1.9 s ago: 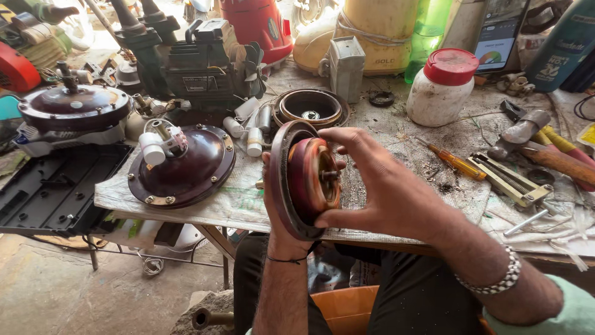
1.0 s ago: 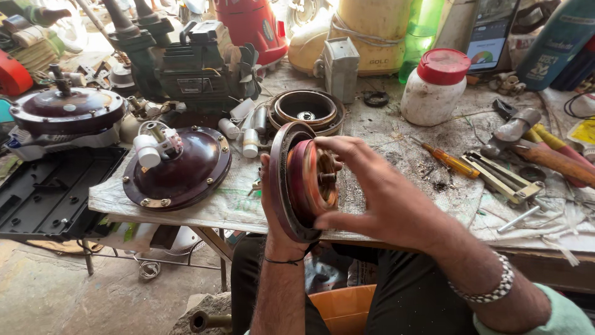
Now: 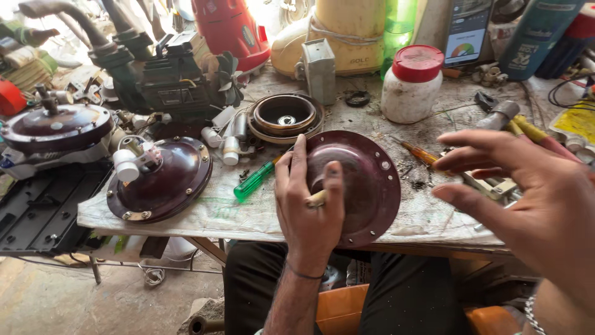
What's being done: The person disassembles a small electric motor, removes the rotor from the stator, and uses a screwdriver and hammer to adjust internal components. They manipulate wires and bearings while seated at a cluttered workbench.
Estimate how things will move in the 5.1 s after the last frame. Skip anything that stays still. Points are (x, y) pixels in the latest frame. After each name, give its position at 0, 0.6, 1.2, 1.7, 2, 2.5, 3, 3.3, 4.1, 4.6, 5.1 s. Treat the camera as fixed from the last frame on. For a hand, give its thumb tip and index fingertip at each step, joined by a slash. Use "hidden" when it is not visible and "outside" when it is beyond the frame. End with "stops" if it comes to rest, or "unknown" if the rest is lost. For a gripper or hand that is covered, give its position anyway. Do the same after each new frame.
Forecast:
maroon round motor cover: (349, 188) (354, 184) (352, 183) (352, 181) (350, 177) (352, 180) (350, 180) (352, 182) (351, 181) (355, 180) (358, 180)
copper-wound stator with shaft: (321, 196) (358, 178) (358, 176) (359, 178) (359, 176) (356, 175) (355, 175) (358, 176) (357, 175) (359, 173) (363, 169)
left hand: (336, 169)/(300, 139) (363, 169)/(323, 134) (372, 168)/(324, 137) (366, 166)/(327, 138) (364, 165)/(328, 137) (359, 170)/(326, 136) (359, 169)/(326, 138) (364, 169)/(327, 139) (363, 169)/(329, 138) (366, 172)/(332, 137) (372, 173)/(336, 135)
right hand: (439, 194)/(449, 140) (380, 187)/(372, 155) (381, 163)/(382, 147) (371, 175)/(376, 166) (370, 171)/(371, 154) (373, 183)/(365, 163) (368, 179)/(360, 158) (371, 182)/(371, 160) (371, 182)/(366, 161) (367, 180)/(373, 163) (370, 175)/(384, 150)

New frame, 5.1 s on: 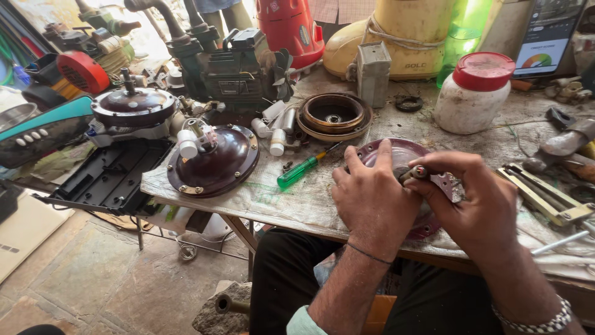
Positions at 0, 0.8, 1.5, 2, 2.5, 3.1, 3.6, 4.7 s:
maroon round motor cover: (399, 186) (398, 188) (399, 189) (401, 186) (395, 187) (402, 187) (406, 168) (403, 169)
copper-wound stator with shaft: (407, 176) (397, 173) (400, 168) (410, 164) (405, 168) (405, 166) (415, 161) (414, 169)
wooden-handled hammer: (576, 163) (576, 163) outside outside outside (514, 148) (586, 142) hidden
left hand: (414, 183)/(381, 139) (411, 172)/(378, 142) (423, 176)/(351, 137) (429, 173)/(357, 137) (370, 155)/(287, 118) (421, 171)/(360, 145) (436, 163)/(374, 116) (426, 165)/(382, 108)
right hand: (413, 183)/(432, 159) (444, 179)/(438, 157) outside unknown

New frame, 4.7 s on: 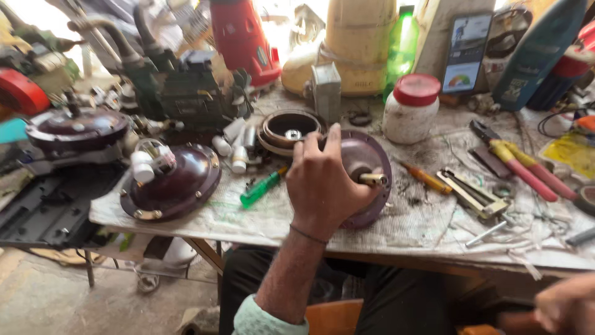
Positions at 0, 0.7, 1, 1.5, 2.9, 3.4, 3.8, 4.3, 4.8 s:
maroon round motor cover: (358, 179) (356, 183) (360, 182) (360, 181) (339, 156) (366, 181) (364, 181) (367, 183) (360, 184)
copper-wound stator with shaft: (367, 179) (366, 184) (369, 183) (367, 184) (296, 136) (377, 183) (374, 180) (328, 158) (386, 195)
wooden-handled hammer: hidden (551, 235) (515, 231) (587, 235) (588, 149) (539, 223) (573, 209) (563, 153) (553, 178)
left hand: (378, 174)/(336, 124) (378, 177)/(333, 127) (382, 174)/(337, 126) (379, 178)/(336, 128) (329, 131)/(314, 111) (393, 177)/(344, 122) (391, 176)/(342, 123) (353, 155)/(354, 145) (334, 152)/(374, 151)
right hand: (512, 250)/(517, 222) (507, 246)/(511, 221) (504, 243)/(507, 220) (506, 245)/(511, 224) (555, 246)/(562, 229) (516, 238)/(521, 224) (522, 240)/(527, 227) (566, 178)/(582, 165) (364, 248)/(404, 147)

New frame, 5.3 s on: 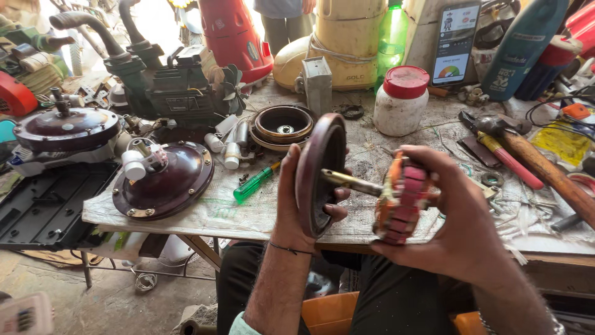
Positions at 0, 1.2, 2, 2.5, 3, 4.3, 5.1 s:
maroon round motor cover: (321, 177) (293, 192) (291, 197) (298, 190) (293, 191) stops
copper-wound stator with shaft: (401, 198) (421, 186) (417, 187) (421, 192) (423, 199) (358, 291) (365, 280)
left hand: (287, 149)/(335, 144) (247, 187)/(270, 160) (259, 195)/(265, 179) (261, 178)/(255, 165) (356, 236)/(326, 197) (308, 317)/(369, 224) (309, 297)/(383, 224)
right hand: (380, 250)/(410, 152) (380, 212)/(450, 161) (376, 208)/(444, 162) (378, 216)/(453, 171) (404, 232)/(453, 170) outside/(398, 311) outside/(390, 296)

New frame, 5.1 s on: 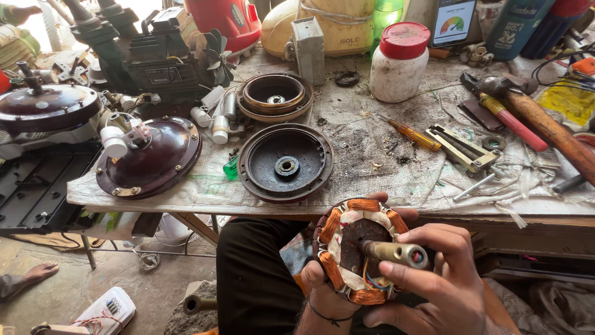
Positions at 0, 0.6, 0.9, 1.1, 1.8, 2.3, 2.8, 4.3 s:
copper-wound stator with shaft: (362, 249) (364, 239) (362, 237) (365, 242) (373, 257) (387, 272) (389, 272) (392, 244)
left hand: (304, 268)/(380, 194) (328, 256)/(372, 195) (349, 266)/(360, 195) (378, 274)/(351, 194) (416, 313)/(350, 198) (408, 303)/(358, 212) (416, 305)/(363, 217) (406, 265)/(354, 211)
right hand: (369, 320)/(386, 264) (385, 306)/(398, 249) (396, 293)/(402, 235) (405, 293)/(400, 239) (441, 276)/(426, 222) (450, 268)/(431, 245) (447, 260)/(428, 240) (368, 289)/(373, 268)

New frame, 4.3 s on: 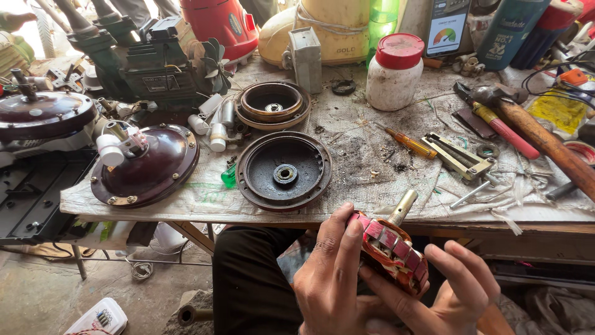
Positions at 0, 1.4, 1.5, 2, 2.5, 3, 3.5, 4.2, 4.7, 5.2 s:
copper-wound stator with shaft: (390, 251) (365, 247) (375, 249) (396, 244) (382, 240) (359, 237) (353, 242) (403, 252) (402, 247) (357, 241)
left hand: (405, 273)/(352, 219) (405, 293)/(343, 207) (421, 314)/(346, 205) (446, 292)/(372, 207) (425, 281)/(362, 205) (358, 257)/(349, 205) (343, 273)/(352, 209) (405, 323)/(335, 199) (403, 313)/(390, 217) (387, 298)/(334, 190)
right hand: (367, 298)/(372, 276) (440, 232)/(424, 215) (446, 228)/(428, 218) (448, 215)/(422, 214) (442, 216)/(413, 217) (428, 247)/(418, 231) (424, 267)/(424, 245) (392, 305)/(431, 220) (420, 312)/(422, 208) (488, 178)/(516, 146)

